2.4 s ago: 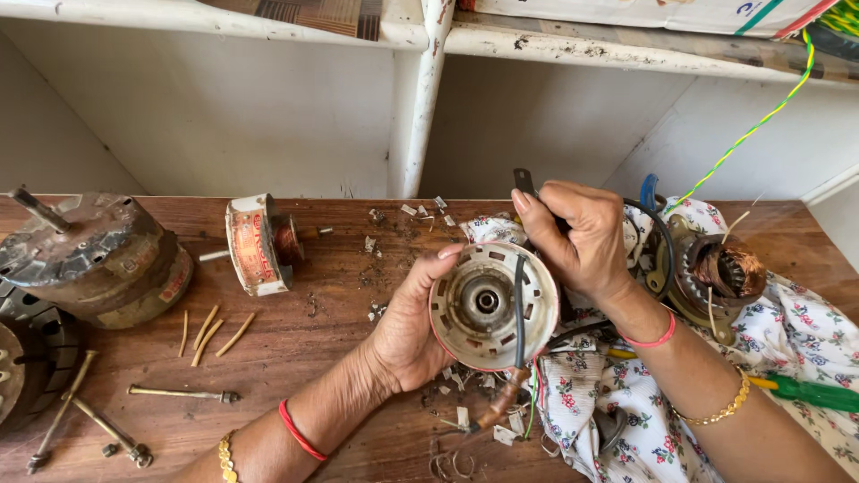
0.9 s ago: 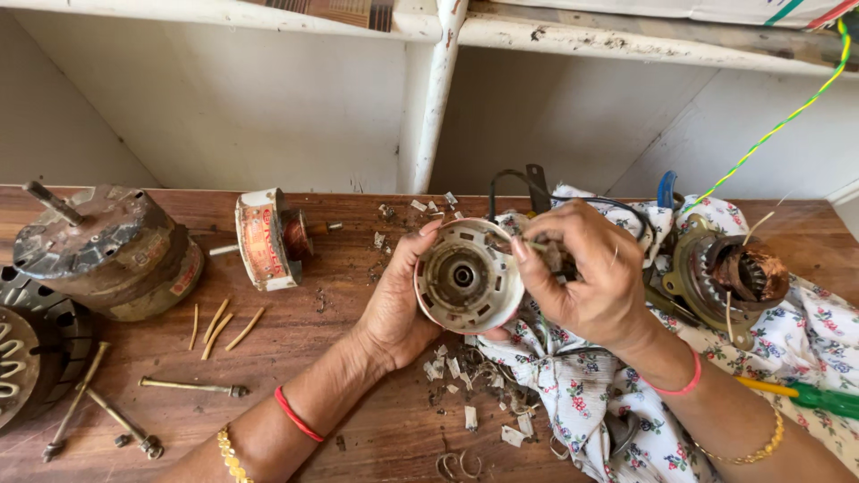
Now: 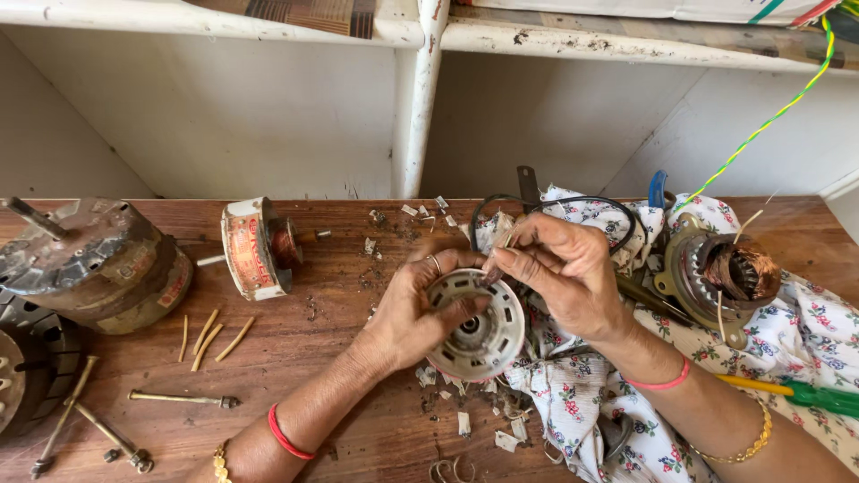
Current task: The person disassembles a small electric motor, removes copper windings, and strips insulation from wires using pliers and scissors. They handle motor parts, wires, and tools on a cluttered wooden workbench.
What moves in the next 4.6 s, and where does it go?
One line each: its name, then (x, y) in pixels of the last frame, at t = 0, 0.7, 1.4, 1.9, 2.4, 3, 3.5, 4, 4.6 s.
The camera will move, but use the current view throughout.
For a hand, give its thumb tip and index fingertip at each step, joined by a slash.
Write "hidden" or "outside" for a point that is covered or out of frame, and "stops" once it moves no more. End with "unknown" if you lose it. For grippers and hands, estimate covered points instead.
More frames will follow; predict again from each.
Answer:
white round motor end cap: (474, 325) (471, 351) (471, 355) (483, 364) (470, 359) (476, 357) (455, 367) (482, 354) (465, 355)
black cable: (564, 199) (567, 189) (552, 199) (573, 192) (446, 253) (555, 196) (544, 200) (565, 184) (541, 192)
brown cable sleeve: (495, 268) (471, 289) (578, 210) (423, 280) (256, 356) stops
left hand: (490, 314)/(491, 267) (464, 303)/(453, 298) (486, 324)/(477, 303) (482, 321)/(478, 296) (483, 328)/(484, 305) (480, 315)/(482, 285) (440, 301)/(473, 276) (496, 317)/(497, 297) (477, 310)/(483, 299)
right hand: (504, 258)/(498, 255) (461, 323)/(467, 298) (572, 222)/(564, 215) (388, 287)/(357, 282) (464, 268)/(437, 232) (483, 323)/(488, 322) (478, 370)/(473, 364) (504, 262)/(504, 261) (483, 302)/(475, 280)

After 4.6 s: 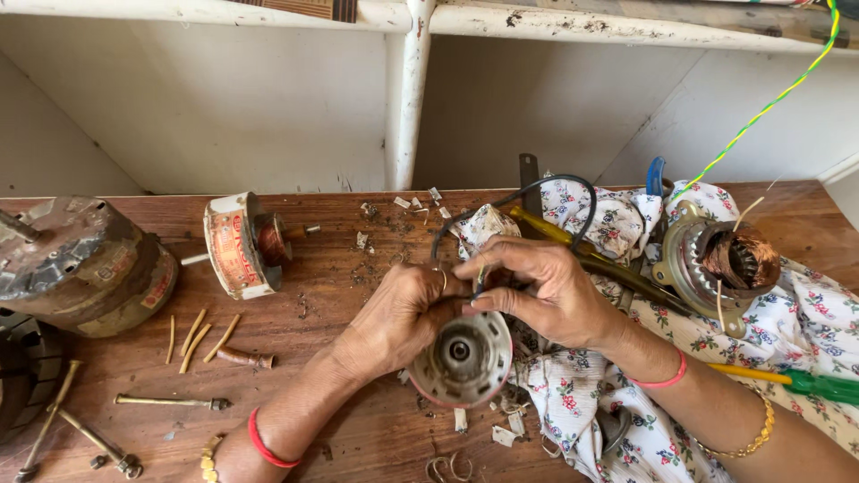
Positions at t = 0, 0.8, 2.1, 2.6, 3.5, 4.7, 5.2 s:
black cable: (537, 181) (513, 168) (499, 174) (491, 173) stops
pliers with olive handles: (611, 270) (611, 270) (580, 279) (576, 296) (545, 306) (520, 309) (515, 299)
left hand: (472, 307)/(478, 295) (464, 290)/(464, 280) (476, 301)/(454, 309) (472, 302)/(459, 296) (462, 287)/(455, 284) (465, 291)/(455, 293) (462, 289)/(454, 294)
right hand: (478, 300)/(470, 277) (465, 274)/(471, 269) (612, 345)/(601, 284) (633, 365)/(612, 288) (642, 367)/(613, 306) (566, 341)/(564, 284) (569, 339)/(565, 292)

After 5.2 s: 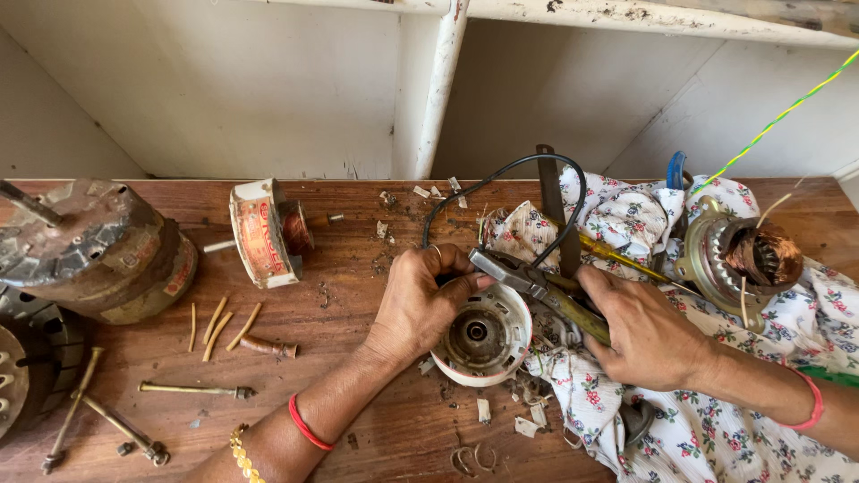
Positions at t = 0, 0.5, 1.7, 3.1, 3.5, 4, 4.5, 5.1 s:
white round motor end cap: (481, 334) (482, 339) (483, 335) (480, 336) (480, 337) (483, 337) (481, 339) (506, 304)
pliers with olive handles: (544, 291) (541, 296) (524, 276) (558, 232) (577, 279) (571, 286) (579, 288) (579, 288)
left hand: (484, 281)/(476, 285) (483, 278)/(477, 283) (491, 286)/(480, 284) (490, 290)/(479, 290) (494, 293)/(481, 289) (497, 295)/(486, 289) (497, 312)/(481, 287) (525, 385)/(500, 241)
right hand: (586, 333)/(583, 286) (601, 343)/(587, 285) (572, 324)/(569, 270) (596, 307)/(587, 266) (607, 315)/(586, 288) (596, 303)/(608, 293) (483, 293)/(507, 279) (509, 250)/(527, 245)

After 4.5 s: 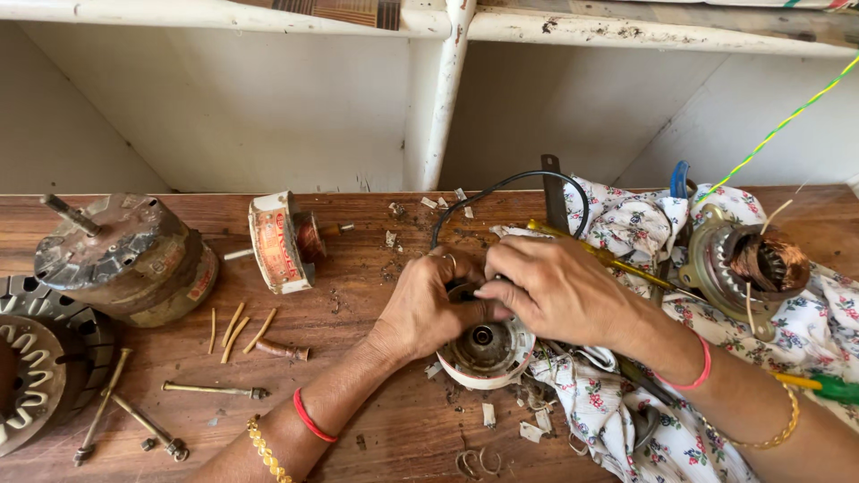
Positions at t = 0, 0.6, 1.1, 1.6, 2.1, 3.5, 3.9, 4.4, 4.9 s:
white round motor end cap: (485, 339) (506, 305) (494, 299) (488, 305) (474, 287) (475, 310) stops
left hand: (499, 313)/(484, 290) (526, 382)/(499, 245) (511, 346)/(472, 199) (517, 348)/(491, 220) (495, 320)/(476, 223) (478, 269)/(479, 267) (478, 262)/(486, 251) (485, 261)/(494, 242) (488, 264)/(491, 266)
right hand: (485, 295)/(508, 282) (508, 254)/(525, 248) (493, 278)/(504, 260) (494, 296)/(498, 282) (478, 315)/(491, 311) (733, 182)/(748, 175) (702, 248)/(716, 241) (689, 294)/(705, 288) (667, 306)/(684, 301)

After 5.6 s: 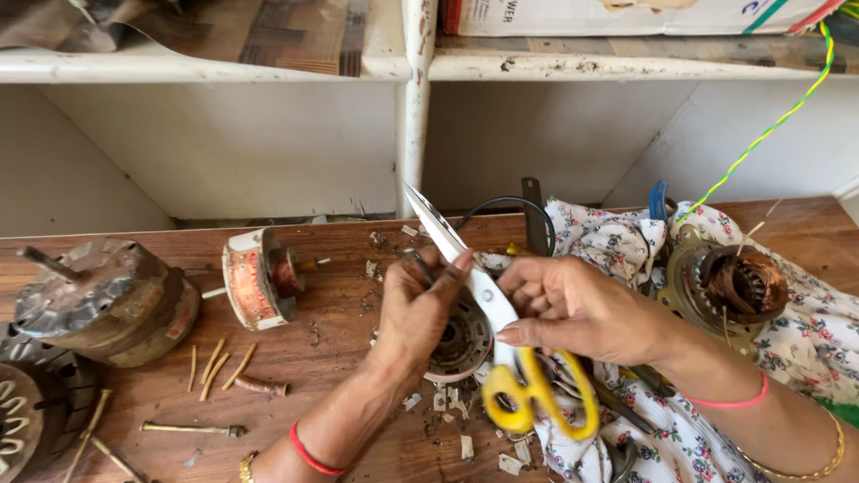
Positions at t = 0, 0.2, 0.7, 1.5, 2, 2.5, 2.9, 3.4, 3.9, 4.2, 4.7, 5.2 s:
yellow-handled scissors: (499, 315) (485, 313) (474, 311) (516, 301) (595, 338) (578, 345) (582, 330) (555, 345) (558, 339) (580, 341) (694, 328) (669, 324)
left hand: (466, 260)/(467, 280) (447, 251)/(453, 268) (438, 249)/(448, 264) (484, 296)/(466, 269) (488, 307)/(473, 283) (490, 310)/(473, 284) (502, 330)/(488, 311) (504, 335)/(493, 310) (506, 338)/(495, 312) (499, 340)/(492, 312) (505, 341)/(491, 318) (507, 343)/(491, 320)
right hand: (509, 334)/(498, 314) (524, 305)/(485, 298) (530, 362)/(481, 326) (539, 367)/(504, 326) (628, 384)/(606, 334) (648, 408)/(655, 344) (620, 370)/(642, 344) (587, 423)/(586, 384) (605, 432)/(583, 364) (630, 417)/(609, 349) (696, 424)/(744, 349) (667, 408)/(710, 354)

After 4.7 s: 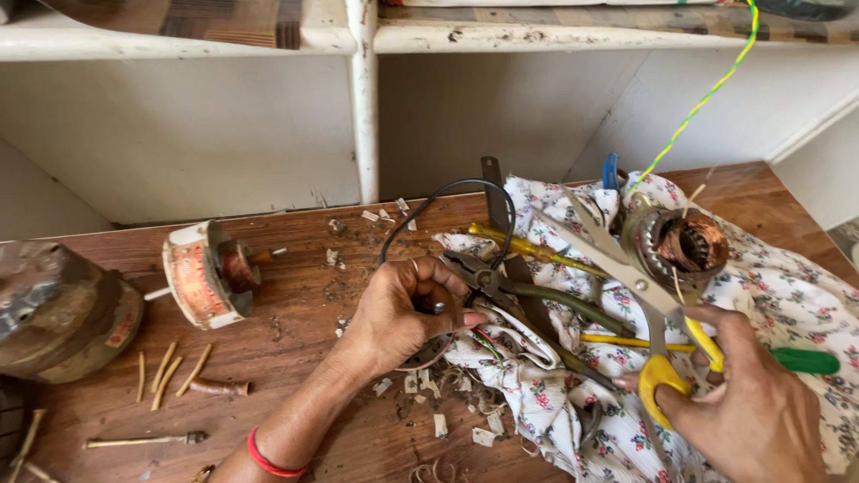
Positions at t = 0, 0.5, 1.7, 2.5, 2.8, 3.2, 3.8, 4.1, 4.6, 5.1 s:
yellow-handled scissors: (652, 297) (629, 294) (610, 292) (654, 295) (603, 290) (606, 285) (648, 338) (728, 352) (605, 278) (616, 310)
right hand: (659, 388)/(698, 312) (632, 375)/(668, 320) (689, 298)/(613, 317) (652, 365)/(674, 323) (604, 355)/(632, 308) (601, 354)/(632, 337) (668, 428)/(675, 359) (733, 425)/(724, 348) (677, 276)/(622, 299) (698, 320)/(641, 347)

